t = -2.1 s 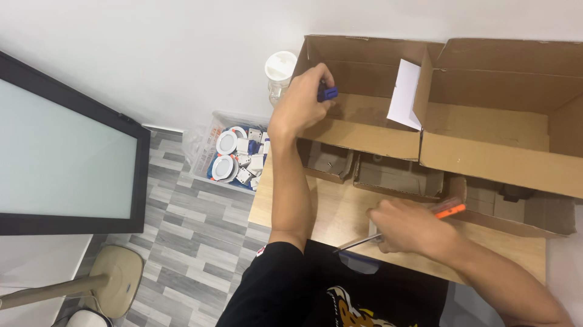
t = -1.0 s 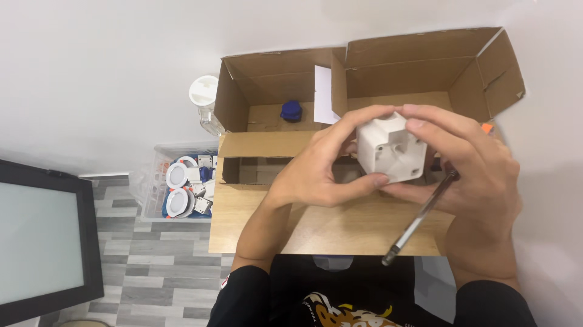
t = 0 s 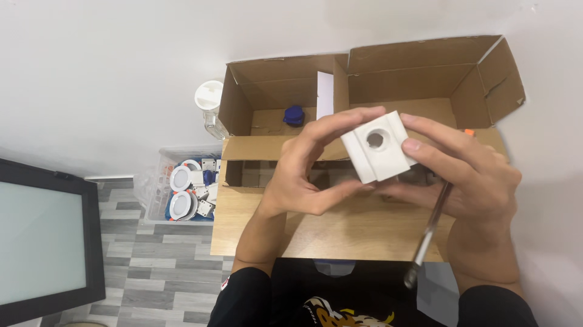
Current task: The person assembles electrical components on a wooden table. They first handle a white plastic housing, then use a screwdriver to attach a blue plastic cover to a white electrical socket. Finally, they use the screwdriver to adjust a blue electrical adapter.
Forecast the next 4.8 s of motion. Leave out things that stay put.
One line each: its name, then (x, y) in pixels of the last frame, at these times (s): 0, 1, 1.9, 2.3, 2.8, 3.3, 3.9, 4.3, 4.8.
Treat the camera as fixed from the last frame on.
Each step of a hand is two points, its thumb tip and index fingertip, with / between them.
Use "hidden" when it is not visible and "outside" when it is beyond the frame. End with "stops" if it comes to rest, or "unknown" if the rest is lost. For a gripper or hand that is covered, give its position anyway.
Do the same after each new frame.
white plastic housing: (379, 147) (383, 163) (376, 167) (377, 168) (379, 168) (381, 169) (382, 167) (382, 165) (382, 146)
orange-handled screwdriver: (443, 198) (438, 212) (431, 209) (432, 212) (436, 213) (438, 215) (438, 214) (442, 214) (434, 186)
left hand: (368, 181)/(359, 118) (360, 179)/(349, 146) (347, 158)/(352, 162) (350, 161)/(348, 165) (353, 162)/(353, 167) (357, 164)/(352, 171) (357, 164)/(355, 169) (357, 159)/(359, 165) (357, 147)/(360, 144)
right hand: (376, 180)/(408, 145) (384, 196)/(426, 142) (376, 192)/(404, 154) (384, 188)/(403, 156) (386, 186)/(407, 158) (388, 187)/(409, 159) (389, 190)/(410, 158) (385, 191)/(409, 152) (385, 159)/(404, 123)

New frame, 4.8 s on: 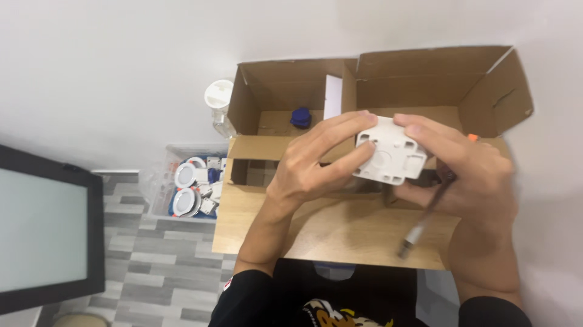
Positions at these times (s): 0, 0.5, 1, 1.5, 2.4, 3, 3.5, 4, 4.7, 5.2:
white plastic housing: (390, 151) (395, 104) (370, 130) stops
orange-handled screwdriver: (440, 193) (427, 132) (420, 132) (372, 240) (413, 219) (411, 218) (407, 224) stops
white socket with blue cover: hidden hidden hidden hidden hidden (200, 194) (203, 244) (334, 227) (338, 223) (339, 226)
small white threaded plug: hidden hidden hidden hidden hidden hidden hidden (319, 231) (323, 206) (323, 212)
left hand: (366, 151)/(369, 148) (356, 119)/(347, 122) (323, 175)/(311, 168) (168, 180)/(167, 183) (230, 185)/(215, 180) (202, 196)/(185, 189) (222, 257)/(188, 234) (349, 246)/(334, 211) (339, 224)/(338, 215) (344, 228)/(332, 220)
right hand: (392, 164)/(413, 129) (399, 120)/(405, 107) (392, 131)/(397, 123) (364, 255)/(345, 238) (392, 212)/(388, 210) (391, 212)/(389, 210) (390, 223)/(389, 222) (339, 245)/(348, 219) (340, 237)/(347, 217) (342, 238)/(348, 217)

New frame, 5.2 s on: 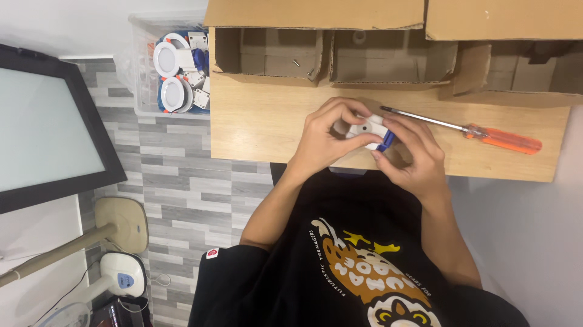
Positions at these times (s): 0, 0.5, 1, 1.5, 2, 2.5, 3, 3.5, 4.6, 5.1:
orange-handled screwdriver: (463, 129) (463, 129) (463, 129) (463, 129) (463, 129) (461, 129) (480, 158) (460, 165) (455, 162) (452, 164)
white socket with blue cover: (371, 134) (371, 137) (371, 138) (368, 134) (369, 134) (371, 138) (364, 121) stops
small white threaded plug: (364, 128) (362, 116) (360, 104) (357, 91) (360, 64) (389, 48) stops
left hand: (378, 138)/(362, 127) (363, 137)/(378, 126) (361, 135)/(384, 131) (362, 104)/(363, 108) (370, 83)/(365, 77) (386, 162)/(388, 135) (377, 139)/(378, 111) stops
right hand: (372, 148)/(385, 121) (371, 149)/(384, 122) (370, 149)/(384, 122) (371, 151)/(384, 124) (378, 153)/(396, 127) (478, 139)/(482, 133) (516, 182)/(532, 171) (507, 180)/(509, 171) (479, 183)/(499, 172) (500, 168)/(491, 164)

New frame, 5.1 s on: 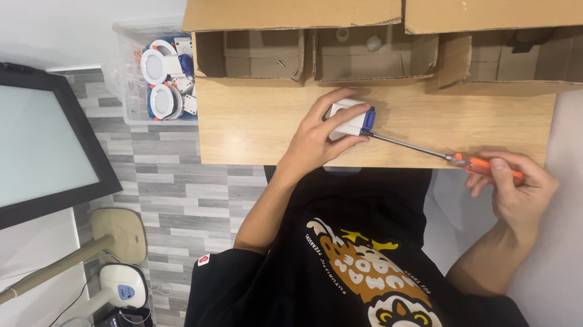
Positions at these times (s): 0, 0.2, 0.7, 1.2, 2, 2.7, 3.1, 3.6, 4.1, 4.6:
right hand: (494, 158)/(485, 155) (489, 165)/(494, 158) (497, 154)/(486, 154) (482, 180)/(501, 158) (497, 166)/(495, 148) (498, 167)/(492, 152) (481, 172)/(497, 168) (482, 167)/(490, 165) (486, 166)/(489, 162) (476, 171)/(479, 167)

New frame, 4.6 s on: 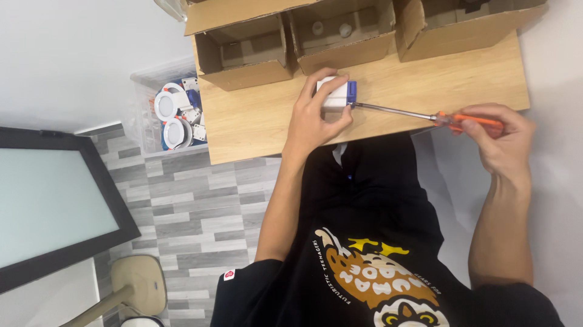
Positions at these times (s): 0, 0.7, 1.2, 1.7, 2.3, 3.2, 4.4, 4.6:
orange-handled screwdriver: (432, 117) (435, 116) (440, 114) (461, 106) (452, 115) (434, 122) (431, 128) (430, 132)
white socket with blue cover: (336, 94) (337, 93) (337, 91) (335, 95) (336, 92) (334, 110) stops
small metal screw: (353, 104) (350, 105) hidden hidden hidden (231, 62) stops
left hand: (346, 107)/(347, 79) (351, 105)/(348, 81) (346, 105)/(344, 99) (250, 45)/(243, 44) (354, 107)/(341, 76) (355, 125)/(343, 98) (354, 128)/(349, 101) (354, 127)/(349, 100)
right hand: (462, 119)/(464, 115) (464, 129)/(475, 130) (470, 126)/(484, 126) (487, 132)/(502, 127) (506, 111)/(509, 108) (485, 118)/(486, 114) (458, 142)/(470, 136) (472, 119)/(456, 131)

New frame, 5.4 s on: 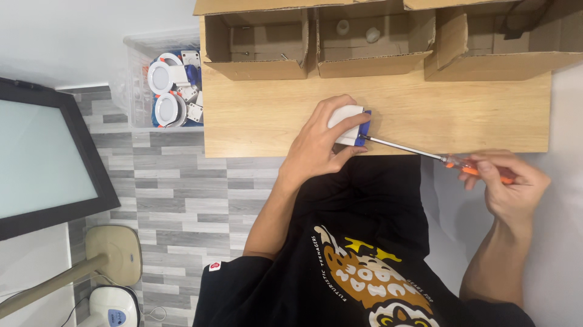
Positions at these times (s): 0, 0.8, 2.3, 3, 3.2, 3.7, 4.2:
orange-handled screwdriver: (442, 159) (445, 156) (447, 158) (447, 157) (448, 157) (450, 157) (458, 153)
left hand: (366, 145)/(367, 118) (366, 146)/(367, 118) (357, 138)/(367, 117) (357, 138)/(366, 118) (357, 139)/(366, 118) (360, 139)/(368, 118) (369, 132)/(365, 127)
right hand: (480, 160)/(474, 160) (474, 167)/(483, 163) (484, 167)/(485, 154) (471, 173)/(484, 175) (472, 178)/(491, 166) (478, 171)/(483, 165) (491, 175)/(498, 169)

